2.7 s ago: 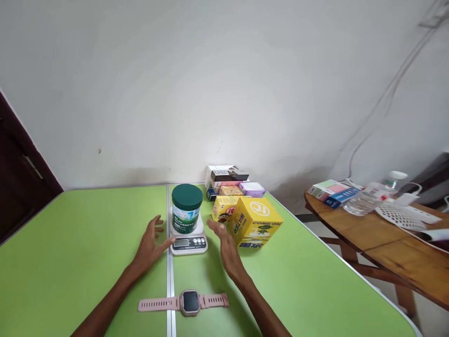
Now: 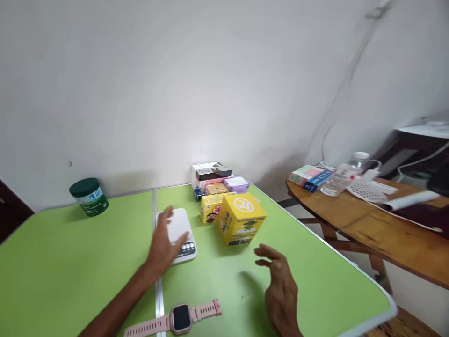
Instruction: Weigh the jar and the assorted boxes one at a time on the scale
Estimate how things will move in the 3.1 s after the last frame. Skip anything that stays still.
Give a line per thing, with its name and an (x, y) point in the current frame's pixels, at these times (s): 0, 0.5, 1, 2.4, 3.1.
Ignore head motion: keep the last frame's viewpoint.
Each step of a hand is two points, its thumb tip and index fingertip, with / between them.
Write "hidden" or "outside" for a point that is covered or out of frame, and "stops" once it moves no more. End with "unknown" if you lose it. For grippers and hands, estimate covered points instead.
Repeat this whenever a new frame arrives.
yellow COME ON box: (241, 219) (239, 216) (251, 228) (177, 214) (175, 206)
right hand: (269, 258)/(255, 247) (272, 223)/(245, 217) (269, 238)/(252, 233) (215, 238)/(207, 235) (171, 226)/(177, 221)

